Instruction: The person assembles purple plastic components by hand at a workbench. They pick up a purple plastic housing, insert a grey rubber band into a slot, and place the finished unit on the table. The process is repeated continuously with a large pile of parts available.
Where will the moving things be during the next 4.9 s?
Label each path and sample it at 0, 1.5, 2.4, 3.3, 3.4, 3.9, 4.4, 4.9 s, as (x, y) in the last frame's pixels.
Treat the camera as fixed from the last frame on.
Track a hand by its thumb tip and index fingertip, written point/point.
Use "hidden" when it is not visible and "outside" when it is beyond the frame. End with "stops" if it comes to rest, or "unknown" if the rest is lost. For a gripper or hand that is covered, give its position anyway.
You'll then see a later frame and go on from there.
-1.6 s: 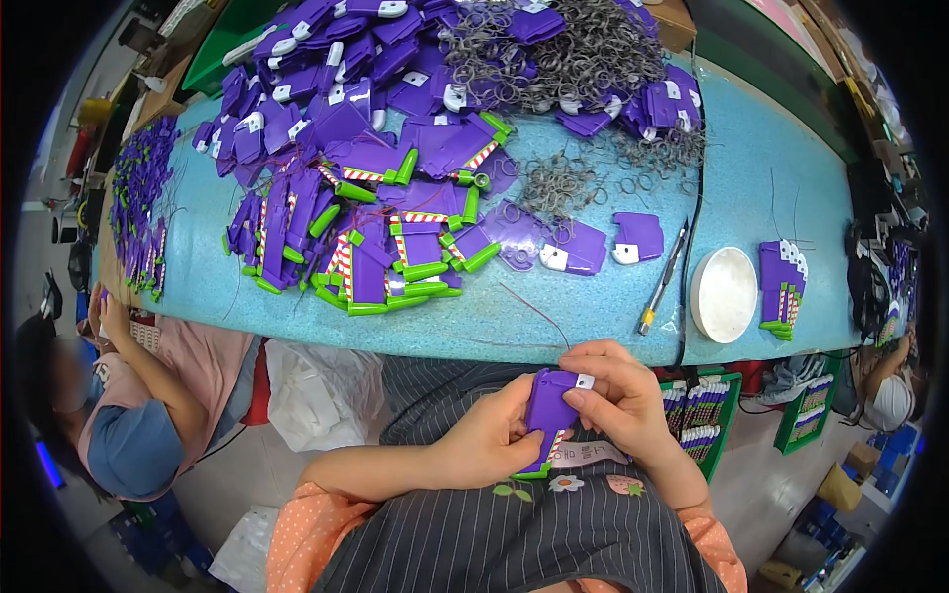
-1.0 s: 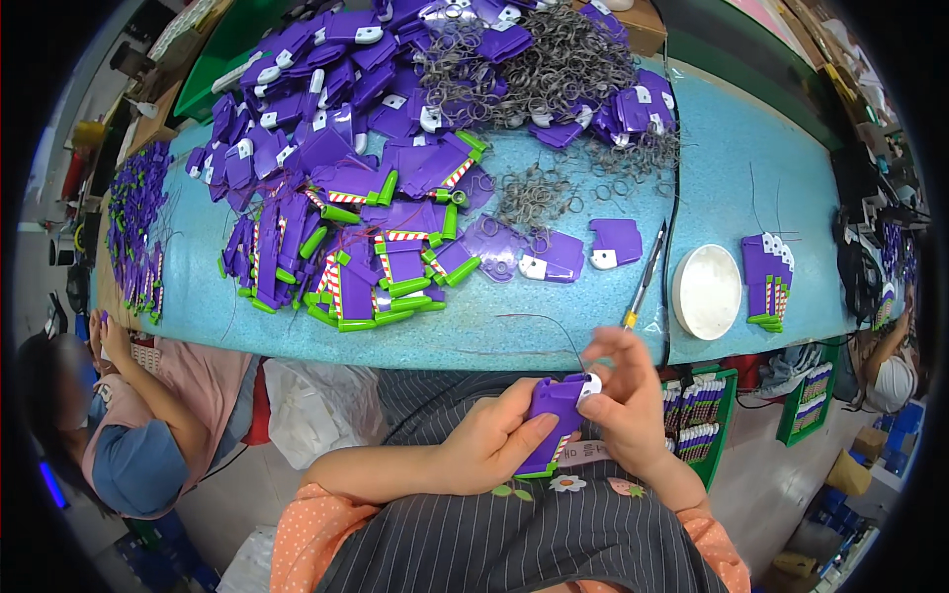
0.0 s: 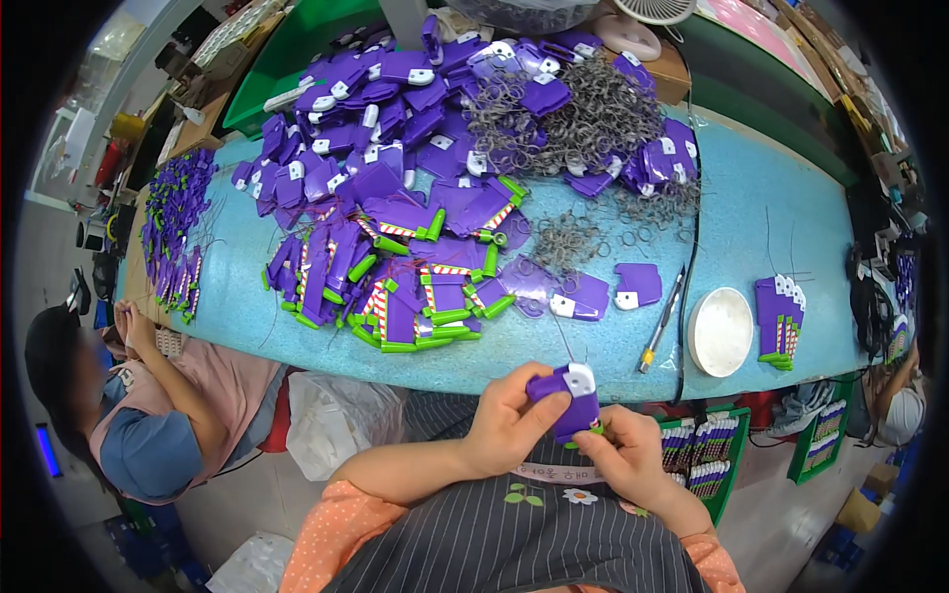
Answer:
assembled purple toy wing with green tip: (569, 403) (637, 423) (765, 315) stops
purple housing base half: hidden hidden (561, 356) (510, 373) (503, 362) (517, 350) (556, 394) (531, 383)
purple wing blade with stripes and green tip: (486, 208) (486, 208) (486, 208) (463, 208) (465, 206) (526, 404) (524, 437) (527, 425)
left hand: (561, 397)/(564, 385) (418, 236)/(412, 184) (544, 374)/(533, 366) (499, 379)/(513, 366) (493, 369)/(509, 353) (509, 364)/(526, 336) (548, 401)/(566, 393) (525, 405)/(541, 371)
right hand: (573, 440)/(580, 429) (655, 416)/(655, 406) (656, 364)/(724, 303) (521, 230)/(500, 196) (517, 216)/(496, 197) (542, 403)/(543, 397) (571, 336)/(564, 308) (573, 380)/(576, 361)

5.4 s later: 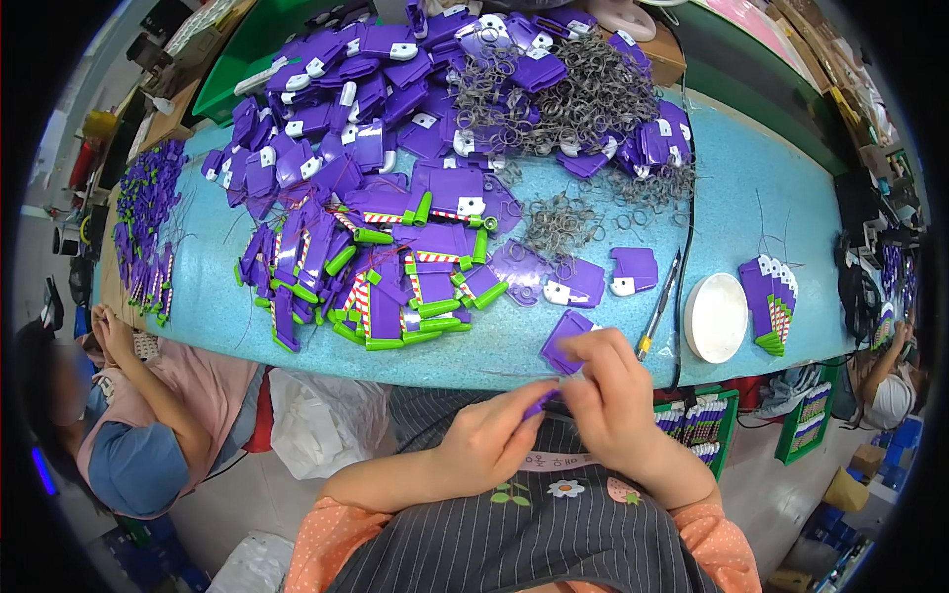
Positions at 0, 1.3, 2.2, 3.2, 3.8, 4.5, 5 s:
purple housing cover with white corner: (565, 339) (565, 339) (565, 339) (565, 339) (565, 339) (591, 439) (565, 428)
purple housing base half: (541, 402) (529, 365) (585, 422) (577, 416) (584, 460) (545, 427) hidden
purple wing blade with stripes and green tip: hidden (537, 415) hidden (564, 460) (546, 471) (530, 480) (545, 479)
small grey wire spring ring: hidden hidden hidden (605, 418) (605, 460) (566, 413) hidden
left hand: (535, 419)/(546, 380) (529, 384)/(541, 347) (571, 438)/(588, 408) (567, 439)/(588, 402) (565, 478)/(587, 455) (541, 460)/(557, 416) (557, 455)/(568, 426)
right hand: (561, 372)/(572, 365) (636, 244)/(643, 238) (611, 426)/(620, 425) (620, 426)/(623, 424) (618, 463)/(628, 445) (604, 435)/(608, 408) (575, 432)/(588, 386)

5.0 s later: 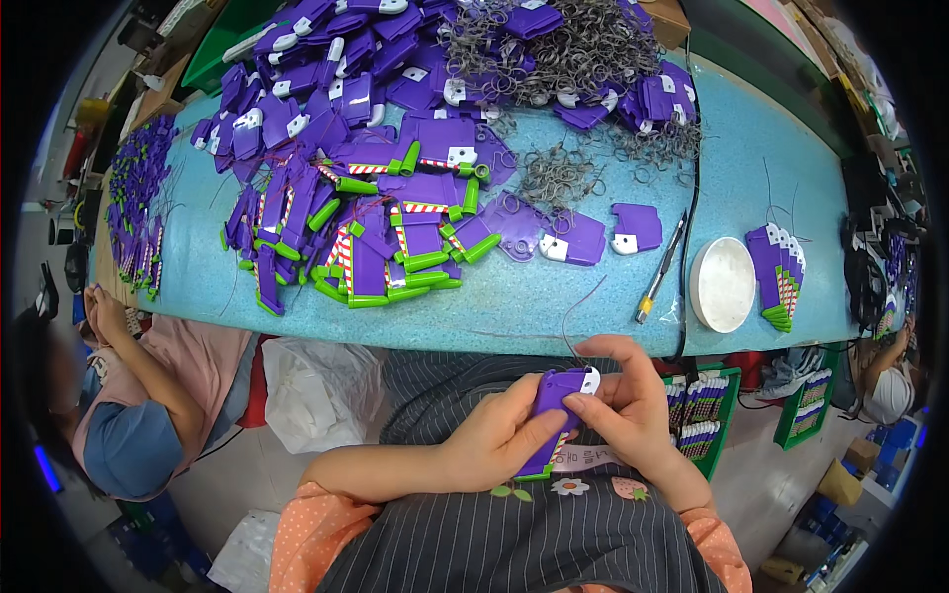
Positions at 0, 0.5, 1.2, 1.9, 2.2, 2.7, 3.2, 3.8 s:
purple housing cover with white corner: (564, 396) (557, 394) (555, 357) (751, 319) (759, 254) stops
purple wing blade with stripes and green tip: (541, 452) (543, 434) (571, 383) (670, 346) (713, 326) (774, 293) stops
purple housing cover with white corner: (446, 141) (446, 141) (446, 141) (446, 141) (452, 145) (434, 122) (531, 347) (510, 317)
purple housing base half: hidden hidden hidden hidden hidden hidden (517, 347) (462, 288)
left hand: (555, 425)/(567, 394) (548, 412)/(557, 381) (551, 364)/(556, 342) (502, 255)/(499, 199) (446, 151)/(434, 113) (429, 130)/(418, 108) (510, 376)/(527, 313) (449, 291)/(456, 281)
right hand: (575, 400)/(588, 350) (576, 396)/(592, 381) (572, 405)/(572, 394) (745, 332)/(757, 316) (775, 265)/(783, 264) (688, 313)/(713, 296) (530, 381)/(545, 300) (490, 177)/(490, 146)

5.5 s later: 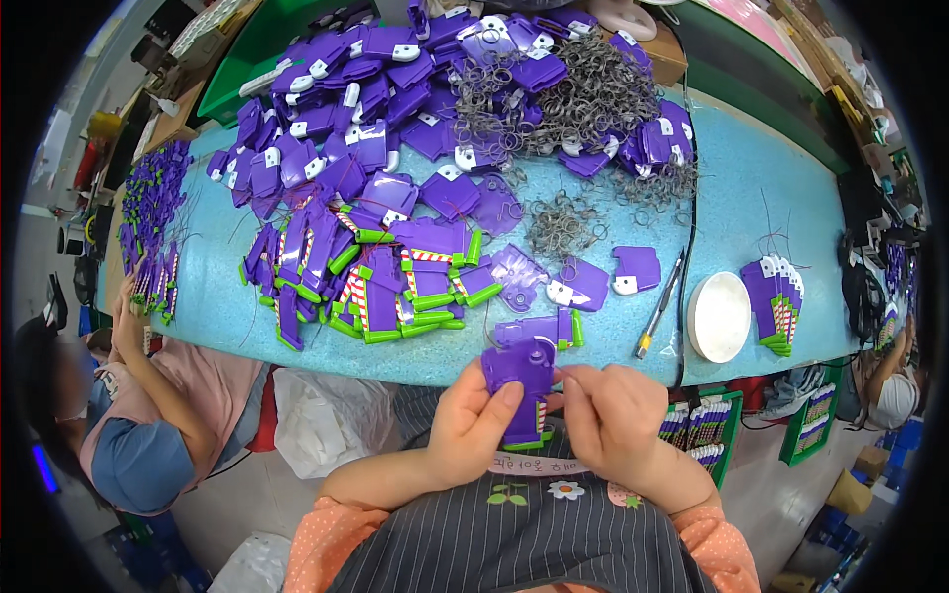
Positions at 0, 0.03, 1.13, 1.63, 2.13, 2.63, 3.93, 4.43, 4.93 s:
purple housing base half: (519, 368) (523, 370) (541, 383) (507, 374) (476, 382) (581, 290) (605, 389) (604, 404) (571, 441)
purple wing blade with stripes and green tip: (525, 421) (528, 423) hidden (519, 422) (489, 426) (586, 352) (594, 438) (594, 442) (554, 471)
small grey wire spring ring: hidden hidden hidden hidden hidden (622, 314) (632, 392) (630, 407) (588, 441)
left hand: (514, 389)/(532, 356) (516, 393)/(533, 356) (536, 399)/(530, 360) (507, 398)/(512, 361) (475, 403)/(494, 365) (584, 309)/(592, 278) (595, 417)/(611, 382) (591, 431)/(608, 397) (556, 457)/(574, 434)
right hand: (576, 374)/(575, 363) (575, 381)/(572, 376) (556, 383)/(548, 351) (545, 383)/(539, 382) (528, 199)/(535, 199) (628, 318)/(623, 323) (648, 395)/(646, 390) (642, 414)/(650, 400) (615, 360)/(619, 347)

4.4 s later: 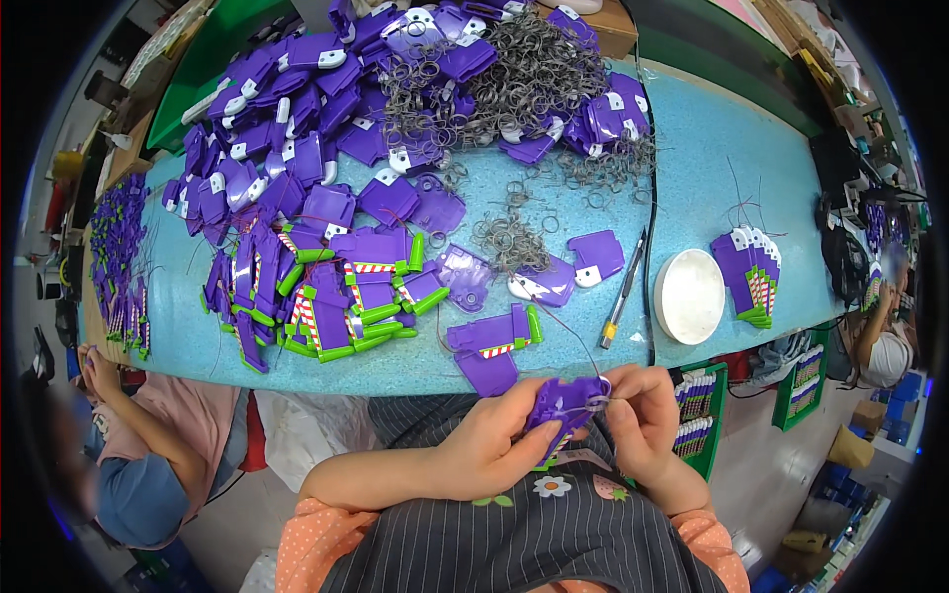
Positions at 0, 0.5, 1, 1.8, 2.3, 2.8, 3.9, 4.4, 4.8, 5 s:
purple housing cover with white corner: (488, 371) (488, 371) (476, 366) (518, 424) (516, 411) (519, 423) (677, 353) (738, 259) (723, 252) (723, 252)
purple housing base half: (568, 400) (538, 440) (485, 440) (497, 418) hidden hidden hidden hidden hidden hidden
purple wing blade with stripes and green tip: (560, 440) (523, 472) (479, 476) (503, 475) (503, 466) hidden hidden (750, 286) (735, 292) (735, 292)
purple housing cover with white corner: (387, 196) (387, 196) (387, 196) (387, 196) (387, 196) (387, 196) (387, 196) (374, 175) (528, 377) (520, 375)
purple housing base half: hidden hidden hidden hidden hidden hidden hidden hidden (513, 379) (500, 363)
small grey wire spring ring: (596, 402) (556, 439) (503, 439) hidden hidden hidden hidden hidden hidden hidden
left hand: (556, 429)/(572, 393) (524, 457)/(541, 432) (474, 461)/(492, 425) (512, 453)/(524, 400) (511, 433)/(521, 402) (519, 433)/(525, 405) (443, 303)/(419, 236) (348, 192)/(345, 182) (513, 408)/(519, 350) (489, 380)/(493, 333)
right hand: (609, 409)/(616, 393) (575, 354)/(580, 340) (502, 373)/(482, 333) (540, 422)/(523, 391) (534, 409)/(548, 367) (531, 430)/(549, 417) (670, 370)/(694, 333) (747, 268)/(771, 253) (518, 412)/(532, 330) (510, 407)/(535, 331)

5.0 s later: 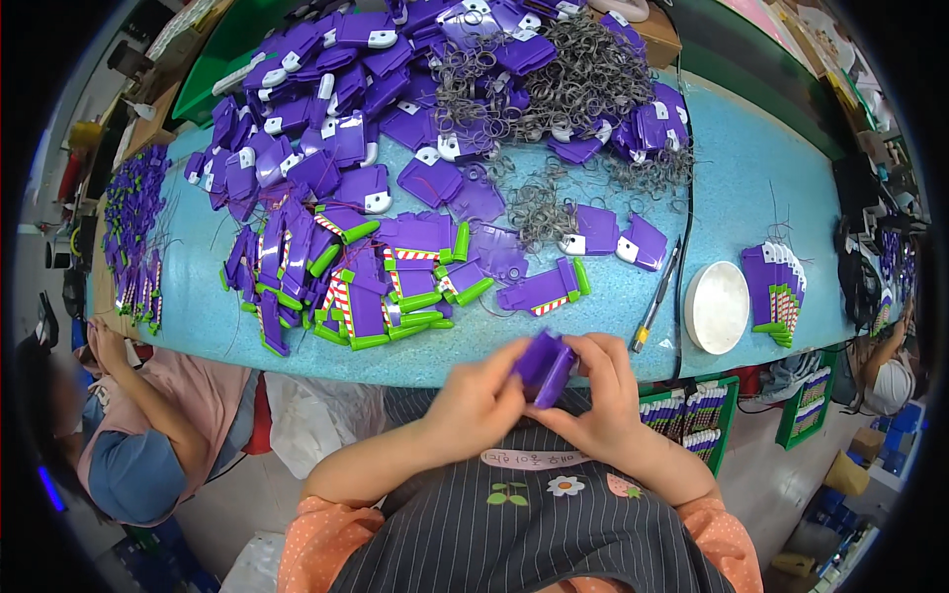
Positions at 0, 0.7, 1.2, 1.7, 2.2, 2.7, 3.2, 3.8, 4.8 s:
purple wing blade with stripes and green tip: (544, 288) (564, 376) (528, 450) (515, 432) (514, 436) (513, 435) (517, 434) stops
purple housing cover with white corner: (553, 374) (577, 333) stops
purple housing base half: (534, 360) (504, 356) (559, 408) (514, 378) (516, 384) (516, 382) (527, 390) (526, 382) (529, 393)
left hand: (521, 376)/(528, 330) (509, 380)/(518, 339) (552, 422)/(568, 409) (509, 401)/(525, 362) (513, 407)/(526, 378) (512, 405)/(530, 371) (519, 409)/(538, 383) (524, 407)/(540, 375) (524, 415)/(534, 385)
right hand: (539, 405)/(572, 331) (566, 395)/(570, 379) (543, 306)/(520, 297) (552, 366)/(567, 357) (548, 380)/(556, 380) (547, 370)/(564, 369) (564, 372)/(578, 369) (564, 361)/(574, 369) (570, 384)/(578, 381)

